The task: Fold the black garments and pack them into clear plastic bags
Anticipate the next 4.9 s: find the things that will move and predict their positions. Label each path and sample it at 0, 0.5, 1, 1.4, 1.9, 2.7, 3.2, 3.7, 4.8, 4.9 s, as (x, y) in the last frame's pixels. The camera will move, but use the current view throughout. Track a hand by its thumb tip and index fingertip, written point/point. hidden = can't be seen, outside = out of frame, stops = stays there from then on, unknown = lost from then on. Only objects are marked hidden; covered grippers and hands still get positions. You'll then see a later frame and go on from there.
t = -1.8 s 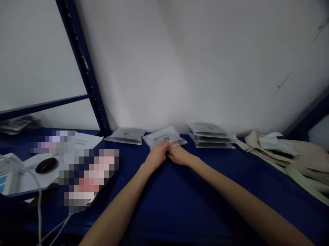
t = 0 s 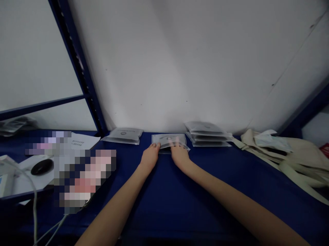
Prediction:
black garment: (168, 148) (168, 151) hidden hidden hidden (171, 147) (175, 147) (181, 148) hidden hidden
left hand: (154, 150)/(160, 143) (152, 149)/(155, 142) (152, 151)/(159, 143) (153, 150)/(159, 142) (153, 149)/(156, 143) (156, 145)/(154, 144) (158, 148)/(157, 153) (163, 150)/(160, 153) (150, 145)/(148, 147) (150, 144)/(151, 146)
right hand: (174, 148)/(169, 139) (165, 168)/(167, 155) (162, 161)/(171, 151) (165, 159)/(174, 150) (166, 163)/(175, 154) (170, 159)/(178, 151) (157, 152)/(154, 160) (164, 150)/(166, 153) (185, 141)/(185, 145) (186, 140)/(185, 142)

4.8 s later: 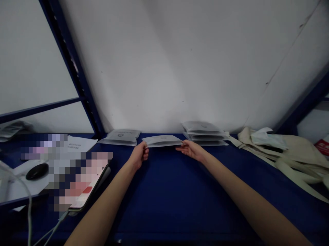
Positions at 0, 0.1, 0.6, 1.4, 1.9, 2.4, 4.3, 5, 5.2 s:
frosted plastic bag: (162, 141) (164, 140) (160, 131) (120, 131) stops
frosted plastic bag: (203, 126) (203, 126) (203, 126) (203, 126) (203, 126) (203, 126) (175, 135) (172, 136) (171, 135)
left hand: (147, 146)/(145, 148) (147, 145)/(148, 147) (162, 156)/(165, 155) (170, 164)/(175, 156) (168, 163)/(168, 161) (169, 163)/(169, 161) (178, 142)/(179, 145) (160, 150)/(160, 145) (160, 150)/(161, 143)
right hand: (182, 141)/(182, 145) (183, 140)/(183, 142) (175, 135)/(176, 135) (134, 134)/(130, 136) (177, 139)/(172, 139) (231, 134)/(228, 136) (193, 142)/(198, 144) (189, 142)/(188, 144) (185, 146)/(183, 145)

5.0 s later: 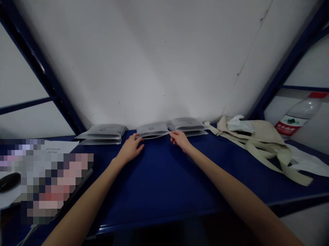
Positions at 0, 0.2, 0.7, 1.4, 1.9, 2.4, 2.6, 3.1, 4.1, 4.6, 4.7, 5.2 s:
frosted plastic bag: (153, 129) (152, 128) (150, 131) (147, 129) (147, 130) (138, 132) stops
black garment: hidden hidden hidden (147, 134) (146, 135) (155, 133) (149, 145) (154, 156) (157, 159) (160, 157) stops
left hand: (143, 144)/(143, 140) (143, 145)/(145, 137) (142, 145)/(144, 138) (142, 146)/(142, 133) (139, 143)/(141, 132) (136, 142)/(140, 136) (137, 135)/(142, 135) (153, 144)/(155, 140) (153, 155)/(152, 154) unknown
right hand: (171, 134)/(169, 136) (167, 138)/(165, 138) (161, 143)/(159, 140) (147, 143)/(149, 140) (153, 138)/(149, 139) (162, 128)/(161, 123) (158, 140)/(153, 140) (162, 148)/(150, 146) (161, 152)/(159, 153) (187, 145)/(186, 145) (178, 144)/(177, 142) (168, 148)/(168, 149)

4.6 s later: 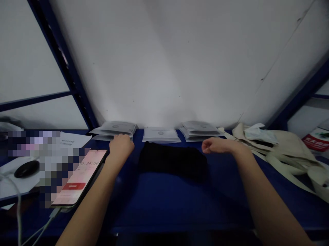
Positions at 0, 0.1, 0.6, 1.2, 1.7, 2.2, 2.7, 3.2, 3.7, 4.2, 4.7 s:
black garment: (172, 161) (172, 161) (172, 160) (186, 170) (179, 194) (170, 186) (168, 175) (170, 174) (170, 176) (172, 181) (173, 185)
right hand: (204, 151)/(202, 151) (194, 149)/(191, 147) (183, 153)/(182, 153) (242, 147)/(233, 154) (213, 182)/(210, 180) (193, 166)/(187, 154) (187, 167)/(184, 155) (196, 184)/(200, 189) (196, 186)/(198, 190) (200, 185)/(207, 194) (203, 218)/(205, 216)

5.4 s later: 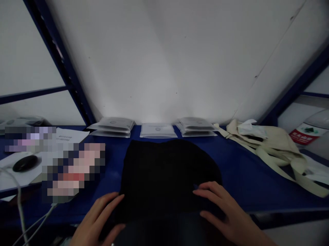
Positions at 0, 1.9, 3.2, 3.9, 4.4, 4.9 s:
black garment: (168, 178) (167, 177) (167, 152) (164, 151) (165, 151) (170, 151)
left hand: (119, 220)/(123, 197) (114, 208)/(122, 202) (133, 142)/(130, 142) (133, 142)/(130, 143) (138, 140)/(131, 140) (133, 144)/(130, 143)
right hand: (202, 209)/(193, 194) (208, 185)/(205, 181) (205, 155)/(196, 152) (202, 151)/(207, 156) (203, 154)/(207, 158) (210, 148)/(211, 149)

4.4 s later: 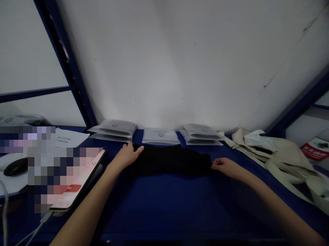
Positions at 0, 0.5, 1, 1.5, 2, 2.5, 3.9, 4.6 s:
black garment: (169, 161) (175, 160) (175, 160) (172, 160) (164, 157) (153, 158) (156, 158) (157, 160)
left hand: (141, 146)/(133, 146) (135, 150)/(131, 149) (135, 150)/(133, 152) (138, 150)/(134, 152) (137, 150)/(134, 151) (137, 150)/(133, 151) (133, 166)/(130, 170) (127, 173)/(124, 159)
right hand: (210, 166)/(215, 171) (218, 160)/(219, 161) (222, 161)/(222, 158) (217, 154)/(213, 151) (194, 141)/(191, 145) (162, 165)/(161, 164) (172, 159)/(168, 157) (178, 153)/(174, 155)

